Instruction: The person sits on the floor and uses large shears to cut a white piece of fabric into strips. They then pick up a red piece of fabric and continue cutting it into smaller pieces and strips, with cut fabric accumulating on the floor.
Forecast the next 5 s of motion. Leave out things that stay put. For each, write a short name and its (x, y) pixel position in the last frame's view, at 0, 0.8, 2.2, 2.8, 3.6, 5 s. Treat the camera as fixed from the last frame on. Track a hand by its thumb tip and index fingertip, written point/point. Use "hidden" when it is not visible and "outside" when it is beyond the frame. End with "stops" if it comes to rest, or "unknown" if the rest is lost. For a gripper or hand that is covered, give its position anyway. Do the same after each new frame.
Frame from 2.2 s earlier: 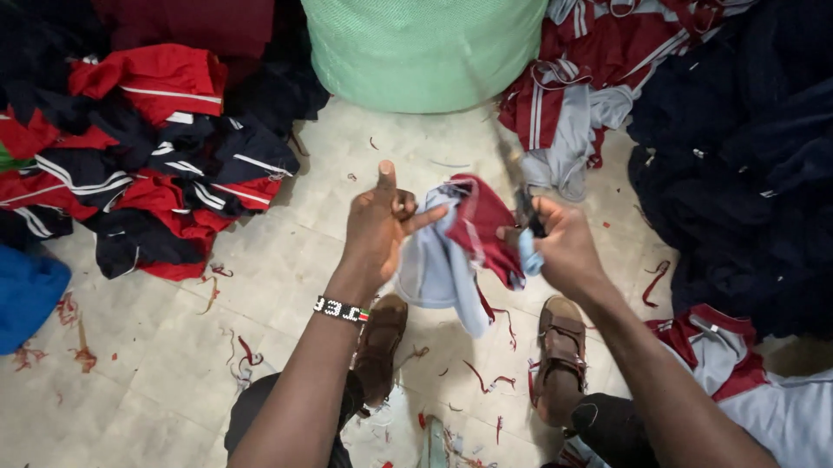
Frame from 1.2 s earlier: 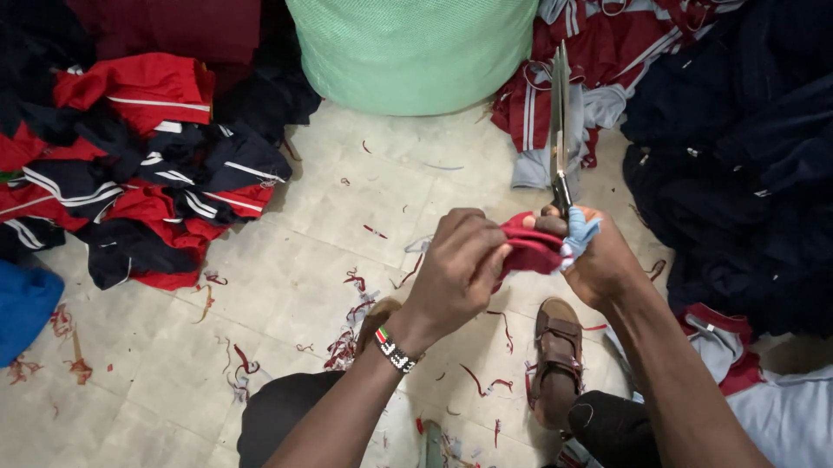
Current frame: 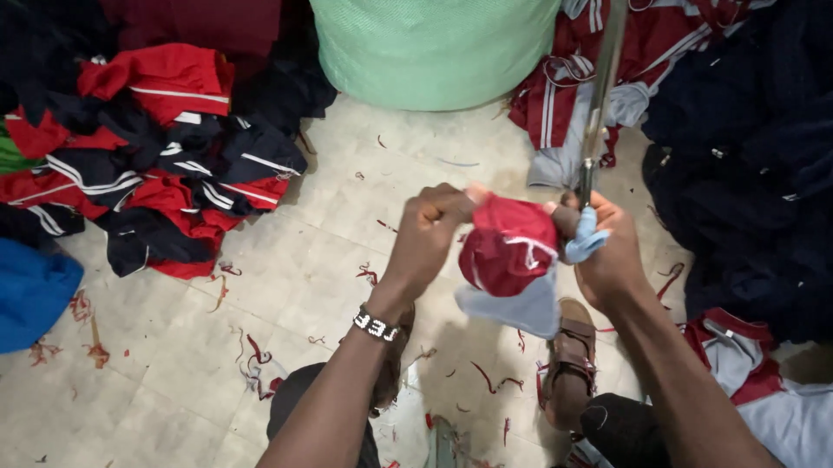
large tailor's shears: (594, 137) (568, 173) (616, 189) (623, 196) (573, 301) (570, 301)
red and pale grey fabric piece: (510, 257) (480, 217) (522, 249) (508, 239) (466, 213) (473, 216)
left hand: (475, 194)/(486, 221) (455, 183)/(467, 204) (527, 261)/(533, 266) (510, 241)/(504, 255) (469, 226)/(469, 231) (468, 233)/(474, 229)
right hand: (554, 210)/(563, 211) (545, 253)/(558, 234) (553, 276)/(593, 269) (575, 277)/(599, 267) (577, 380)/(615, 365) (569, 374)/(612, 365)

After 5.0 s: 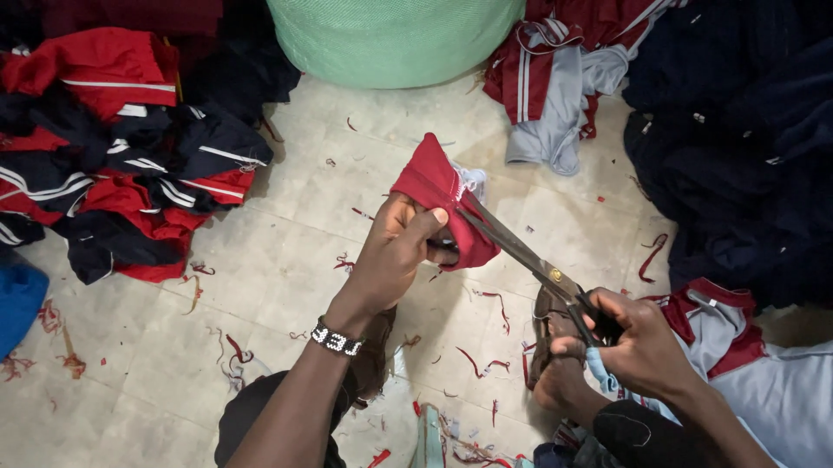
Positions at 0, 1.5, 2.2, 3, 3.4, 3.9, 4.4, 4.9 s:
large tailor's shears: (553, 276) (542, 283) (520, 275) (520, 127) (563, 113) (512, 230) (528, 280) (524, 273)
red and pale grey fabric piece: (442, 195) (446, 199) (462, 219) (471, 224) (459, 223) (429, 211) (397, 202) (427, 225)
left hand: (437, 214)/(445, 209) (438, 222)/(451, 207) (459, 245)/(456, 245) (479, 266)/(467, 277) (470, 246)/(458, 266) (440, 230)/(443, 250) (425, 248)/(420, 251) (449, 263)/(423, 281)
right hand: (554, 352)/(598, 339) (548, 364)/(571, 348) (515, 355)/(555, 356) (478, 222)/(505, 216) (519, 205)/(542, 200) (514, 309)/(551, 295) (532, 361)/(569, 343) (522, 353)/(558, 337)

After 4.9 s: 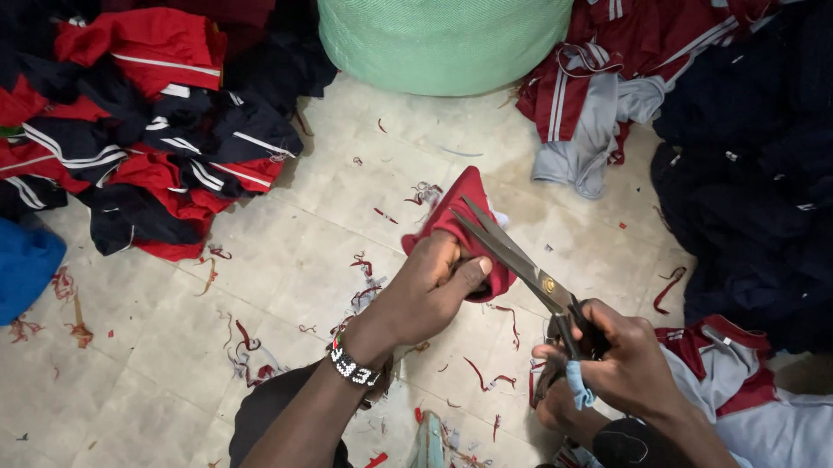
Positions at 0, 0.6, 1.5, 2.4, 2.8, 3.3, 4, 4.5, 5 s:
large tailor's shears: (548, 286) (570, 262) (581, 176) (606, 147) (606, 169) (597, 168) (618, 140) (684, 141) (559, 174)
red and pale grey fabric piece: (466, 227) (462, 228) (506, 283) (515, 290) (511, 293) (512, 292) (513, 296) (513, 294) (500, 276)
left hand: (483, 267)/(456, 282) (481, 267)/(464, 278) (497, 249)/(492, 228) (527, 253)/(533, 255) (523, 249)/(528, 253) (516, 253)/(521, 258) (523, 265)/(529, 266) (514, 256)/(522, 258) (482, 237)/(485, 240)
right hand: (539, 364)/(577, 352) (548, 335)/(570, 332) (529, 269)/(563, 268) (537, 237)/(572, 238) (541, 265)/(573, 241) (554, 235)/(587, 246) (552, 246)/(583, 238) (619, 222)/(645, 217) (524, 262)/(555, 257)

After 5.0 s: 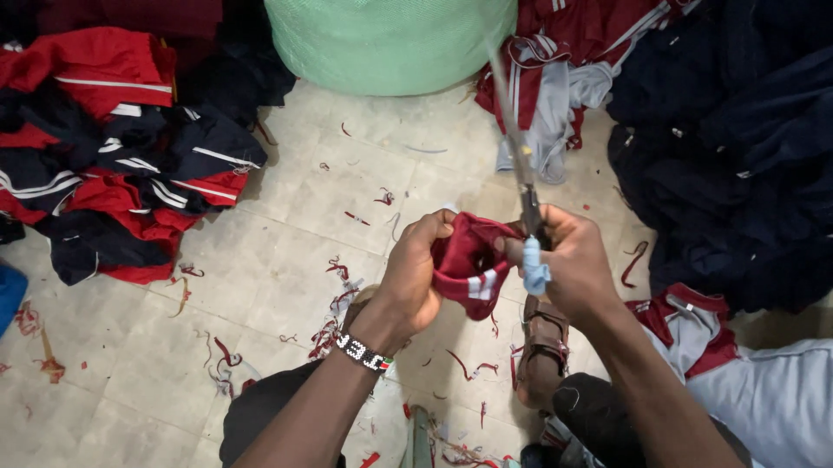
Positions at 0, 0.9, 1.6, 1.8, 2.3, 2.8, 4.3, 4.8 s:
large tailor's shears: (522, 159) (540, 136) (541, 156) (536, 153) (540, 167) (563, 265) (538, 274) (528, 182)
red and pale grey fabric piece: (471, 263) (498, 279) (495, 231) (496, 231) (482, 238) (466, 212) (470, 229) (479, 260)
left hand: (451, 225)/(454, 228) (498, 249)/(502, 261) (483, 224)/(482, 229) (485, 227)/(485, 234) (466, 224)/(457, 227) (438, 206)/(441, 199) (443, 221)/(444, 222) (463, 240)/(466, 240)
right hand: (495, 247)/(524, 240) (518, 219)/(528, 226) (498, 251)/(530, 236) (482, 239)/(505, 228) (495, 245)/(523, 232) (567, 349)/(602, 327) (543, 349)/(560, 337) (493, 263)/(510, 248)

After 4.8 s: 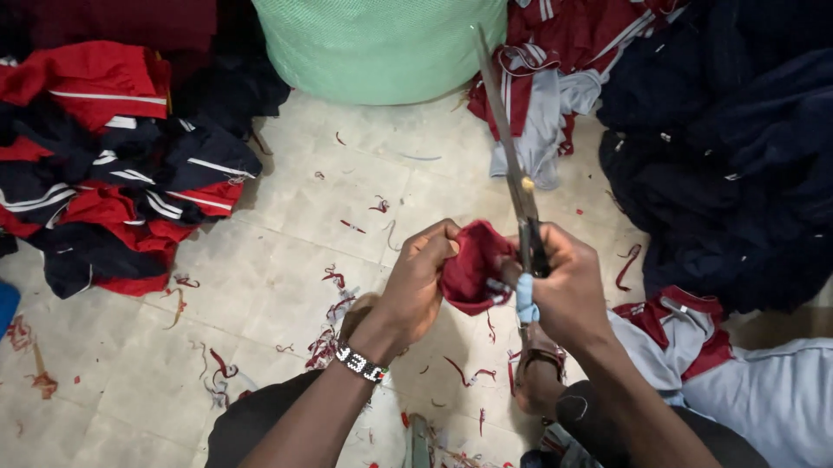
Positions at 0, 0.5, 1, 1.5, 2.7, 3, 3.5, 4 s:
large tailor's shears: (522, 189) (555, 152) (557, 153) (558, 161) (493, 196) (617, 130) (506, 181) (551, 153)
red and pale grey fabric piece: (475, 266) (502, 274) (502, 276) (490, 274) (485, 288) (492, 296) (483, 295) (477, 265)
left hand: (459, 247)/(462, 247) (464, 249)/(469, 249) (481, 255)/(485, 250) (474, 253)/(478, 251) (458, 220)/(486, 250) (480, 253)/(482, 260) (485, 274)/(480, 256) (450, 235)/(427, 220)
right hand: (489, 269)/(506, 254) (533, 239)/(536, 222) (542, 244)/(538, 222) (517, 236)/(553, 242) (472, 275)/(499, 257) (551, 199)/(578, 202) (495, 276)/(522, 262) (525, 238)/(543, 235)

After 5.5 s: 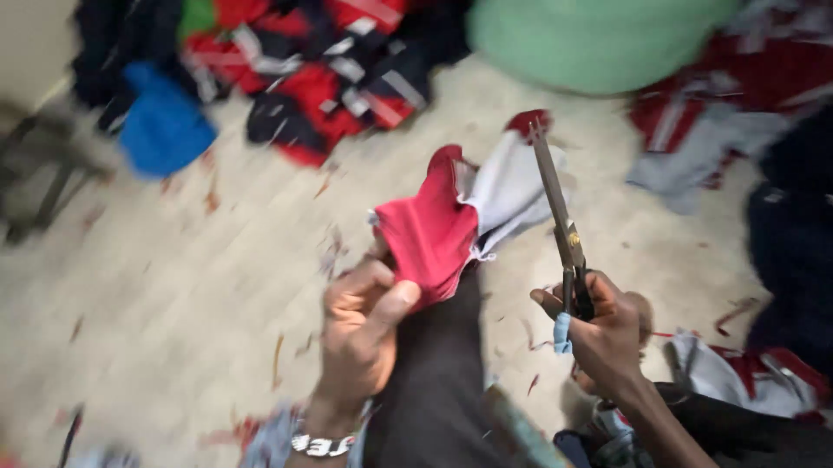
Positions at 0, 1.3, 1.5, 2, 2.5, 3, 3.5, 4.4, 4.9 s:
large tailor's shears: (569, 241) (474, 284) (472, 279) (548, 328) (551, 333) (559, 319) (581, 216) (638, 198) (550, 208)
red and pale grey fabric piece: (456, 218) (436, 315) (447, 307) (456, 267) (504, 262) (506, 280) (483, 245) (538, 312) (484, 281)
left hand: (410, 294)/(402, 306) (396, 321)/(398, 290) (422, 321)/(422, 286) (468, 301)/(473, 262) (503, 324)/(504, 273) (495, 313)/(508, 262) (436, 265)/(438, 225) (515, 293)/(529, 294) (433, 206)/(453, 194)
right hand: (541, 303)/(560, 299) (465, 367)/(490, 358) (473, 356)/(492, 347) (543, 410)/(559, 391) (531, 422)/(572, 393) (547, 388)/(572, 390) (527, 294)/(559, 280) (555, 279)/(590, 277) (533, 313)/(556, 294)

